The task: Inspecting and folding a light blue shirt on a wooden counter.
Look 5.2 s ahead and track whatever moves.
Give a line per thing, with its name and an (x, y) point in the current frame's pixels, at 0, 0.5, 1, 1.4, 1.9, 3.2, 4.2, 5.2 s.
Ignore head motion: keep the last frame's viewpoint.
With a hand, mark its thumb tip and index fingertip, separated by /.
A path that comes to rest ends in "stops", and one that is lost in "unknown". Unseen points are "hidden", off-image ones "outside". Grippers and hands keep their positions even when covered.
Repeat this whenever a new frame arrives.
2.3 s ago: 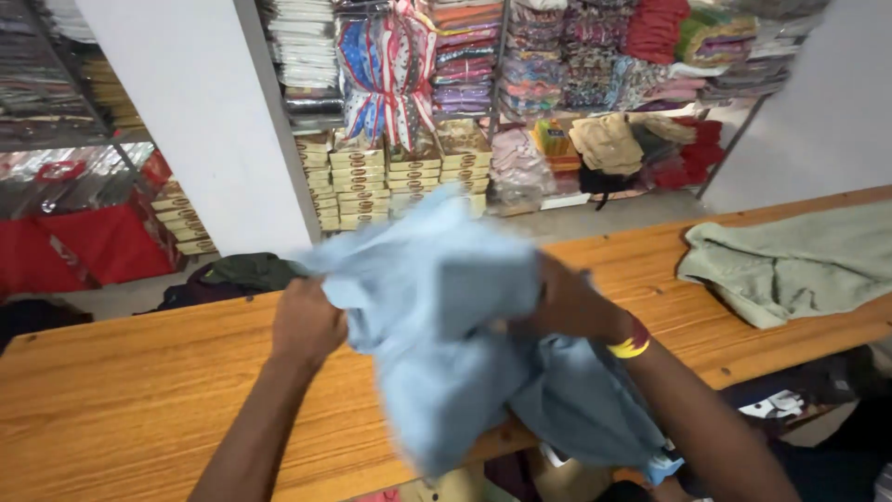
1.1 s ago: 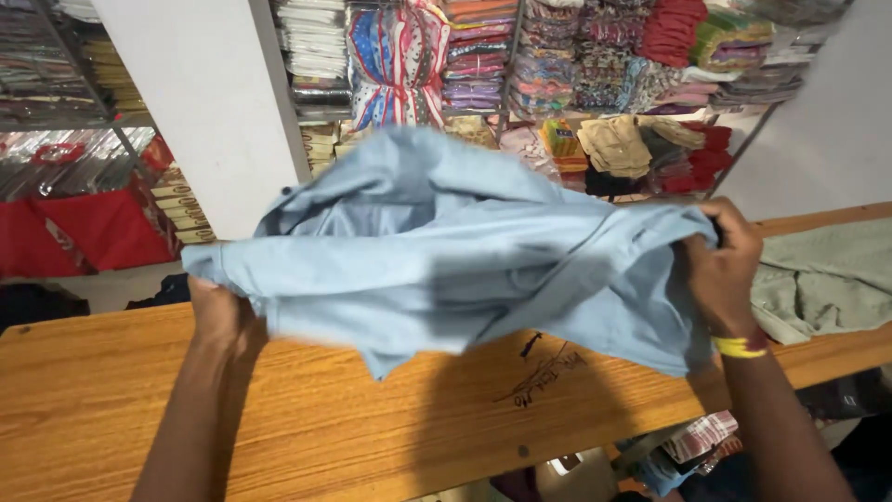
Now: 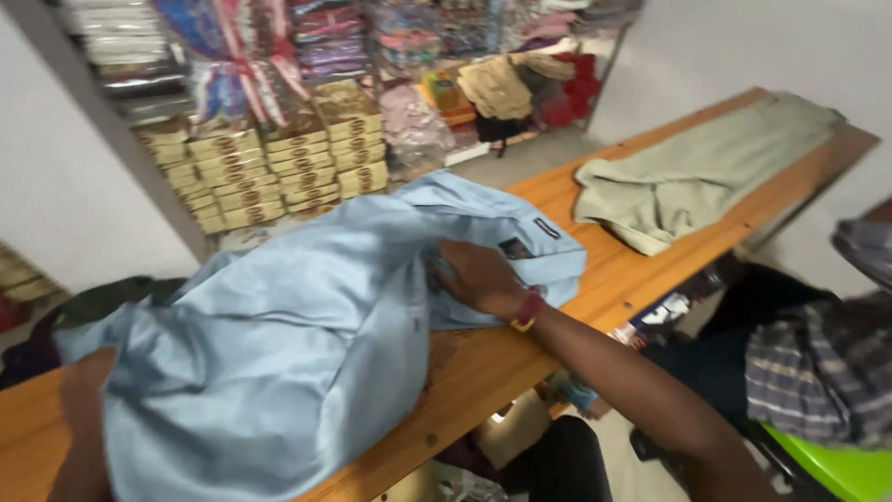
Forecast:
light blue button-up shirt: (328, 321) (316, 317) (331, 341) (333, 335) (335, 331) (420, 323) (358, 355) (368, 332)
left hand: (229, 304)/(217, 303) (261, 321)/(250, 318) (192, 406)/(175, 407) (172, 367)/(153, 370) (170, 369)/(148, 374) (372, 446)/(358, 399) (297, 361)/(282, 314) (233, 352)/(211, 356)
right hand: (435, 273)/(438, 253) (427, 277)/(431, 258) (421, 287)/(428, 264) (421, 283)/(431, 265) (418, 281)/(430, 264) (462, 266)/(438, 261) (406, 417)/(387, 412) (456, 330)/(412, 302)

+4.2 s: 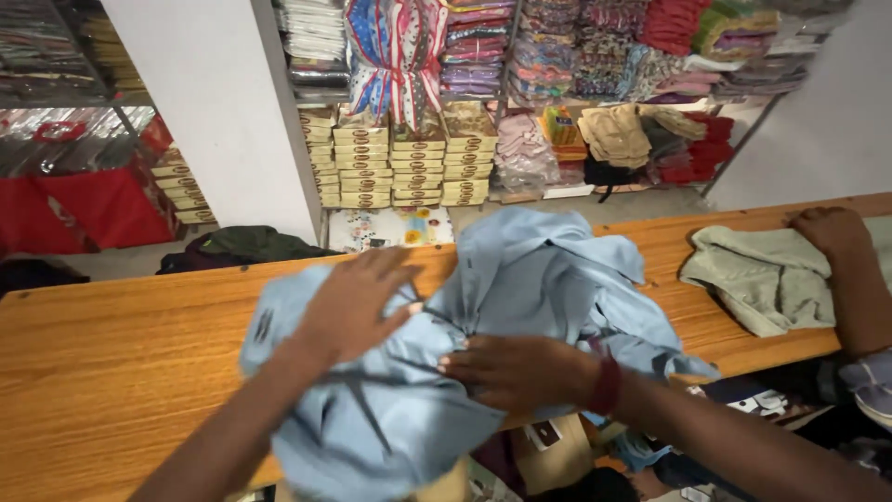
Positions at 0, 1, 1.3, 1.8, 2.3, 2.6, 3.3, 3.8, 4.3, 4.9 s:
light blue button-up shirt: (463, 328) (470, 314) (470, 314) (473, 303) (483, 293) (479, 289) stops
left hand: (416, 316)/(412, 275) (363, 295)/(344, 293) (362, 325)/(339, 300) (349, 314)/(351, 295) (363, 295)/(357, 283) (366, 291)/(358, 281) (363, 293)/(355, 286) (366, 283)/(359, 280) (376, 283)/(371, 292) (377, 287)/(370, 300)
right hand: (488, 396)/(473, 385) (545, 338)/(514, 300) (548, 349)/(509, 288) (360, 420)/(350, 391) (372, 304)/(382, 288) (375, 302)/(380, 291) (374, 305)/(380, 295) (370, 304)/(383, 290) (373, 303)/(384, 295) (373, 302)/(375, 294)

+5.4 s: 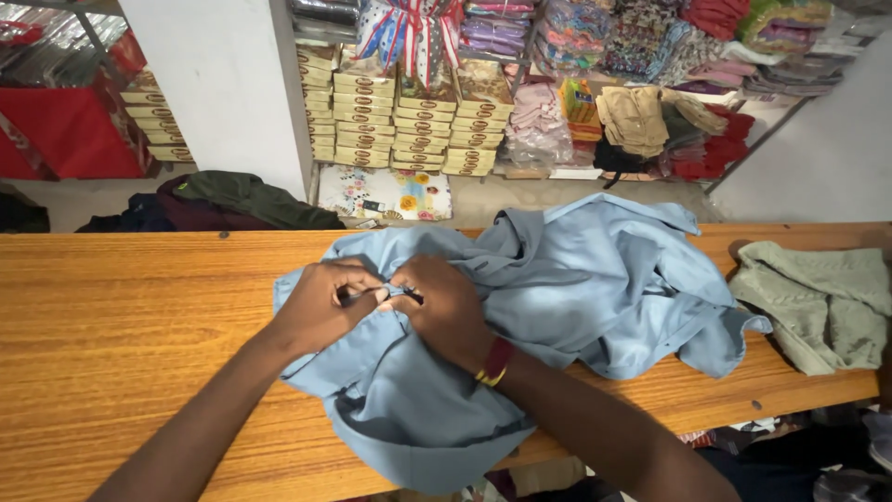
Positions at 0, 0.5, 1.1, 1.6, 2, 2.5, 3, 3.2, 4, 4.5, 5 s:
right hand: (382, 309)/(396, 286) (380, 307)/(396, 274) (385, 297)/(402, 287) (382, 301)/(398, 289) (383, 303)/(401, 278) (385, 302)/(403, 287) (382, 307)/(403, 291) (388, 307)/(400, 292) (388, 302)/(398, 290) (390, 297)/(403, 289) (399, 297)/(400, 288)

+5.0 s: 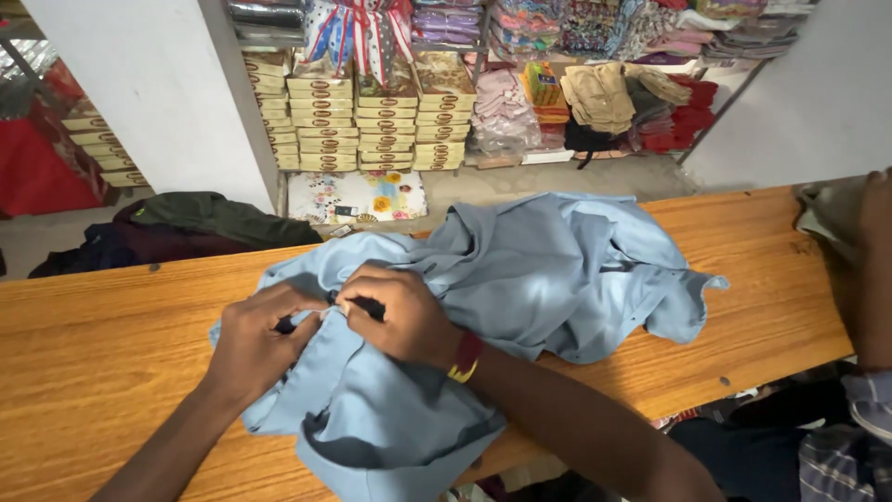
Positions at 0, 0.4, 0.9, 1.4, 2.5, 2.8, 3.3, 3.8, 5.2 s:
light blue button-up shirt: (463, 312) (462, 311) (461, 311) (464, 306) (457, 303) (458, 307) (458, 337) (475, 343) (398, 360)
left hand: (320, 319)/(325, 303) (325, 325)/(328, 314) (323, 322)/(321, 309) (324, 305)/(290, 313) (319, 298)/(291, 327) (310, 298)/(286, 324) (308, 303)/(281, 332) (267, 329)/(240, 351) (108, 353)/(132, 343)
right hand: (343, 311)/(343, 302) (344, 302)/(344, 302) (342, 302)/(341, 303) (349, 299)/(346, 281) (340, 313)/(333, 299) (398, 257)/(395, 241) (476, 289)/(501, 271) (586, 290)/(587, 272) (710, 256)/(676, 283)

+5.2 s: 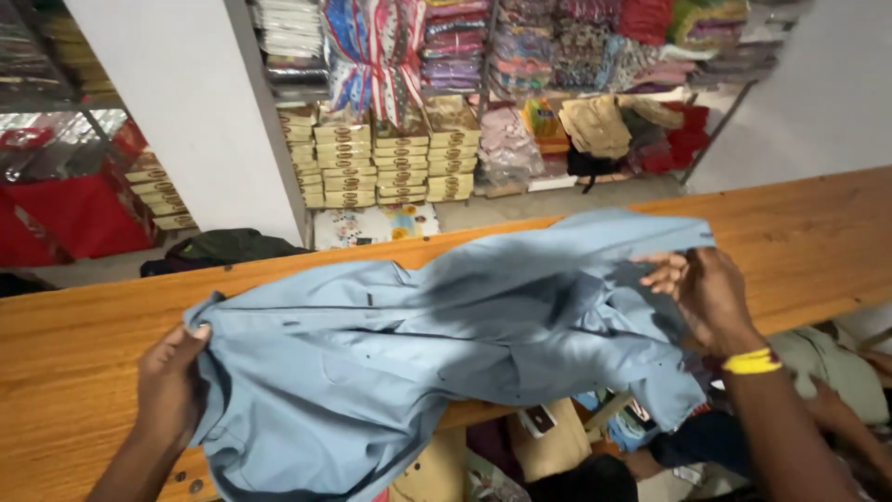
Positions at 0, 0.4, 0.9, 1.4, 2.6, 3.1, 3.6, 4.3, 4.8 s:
light blue button-up shirt: (432, 335) (426, 342) (431, 339) (429, 347) (438, 326) stops
left hand: (207, 332)/(222, 327) (181, 336)/(199, 316) (181, 332)/(198, 321) (196, 331)/(207, 333) (348, 362)/(340, 331) (328, 333)/(327, 323) (328, 320)/(321, 317) (324, 312)/(313, 313) (328, 325)/(321, 330)
right hand: (689, 240)/(663, 265) (666, 304)/(655, 294) (648, 381)/(661, 312) (714, 217)/(708, 185) (335, 374)/(331, 364) (346, 363)/(343, 353) (347, 349)/(339, 329) (342, 341)/(340, 329) (340, 333)/(333, 319)

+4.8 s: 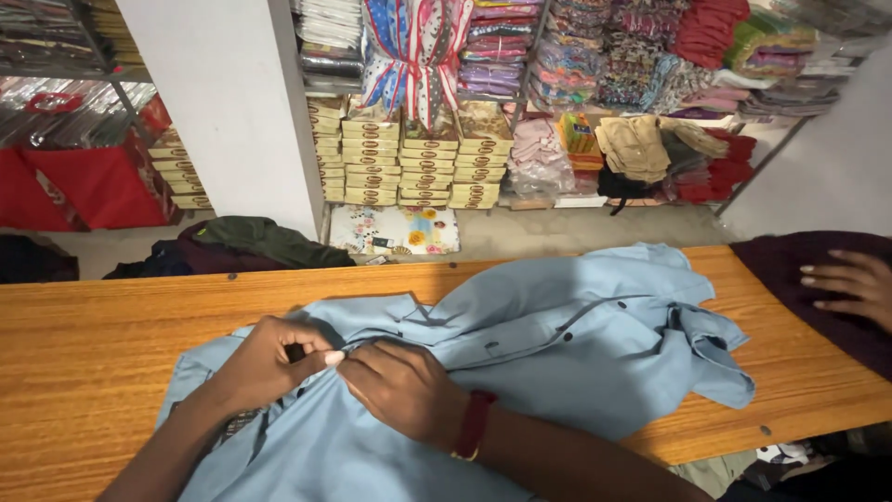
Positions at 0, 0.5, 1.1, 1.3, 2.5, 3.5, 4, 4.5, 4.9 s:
light blue button-up shirt: (457, 370) (456, 374) (450, 375) (449, 375) (458, 376) (433, 393) (457, 400) (451, 365) (439, 372)
left hand: (335, 359)/(327, 364) (330, 342)/(323, 357) (329, 350)/(328, 355) (325, 355)/(328, 358) (330, 382)/(347, 364) (293, 391)/(314, 389) (407, 386)/(397, 357) (411, 338)/(403, 324) (408, 320)/(404, 318)
right hand: (349, 382)/(342, 367) (351, 382)/(347, 373) (350, 378)/(338, 365) (353, 377)/(339, 364) (350, 381)/(363, 375) (453, 408)/(469, 375) (487, 396)/(517, 350) (447, 328)/(450, 314) (455, 324)/(451, 320)

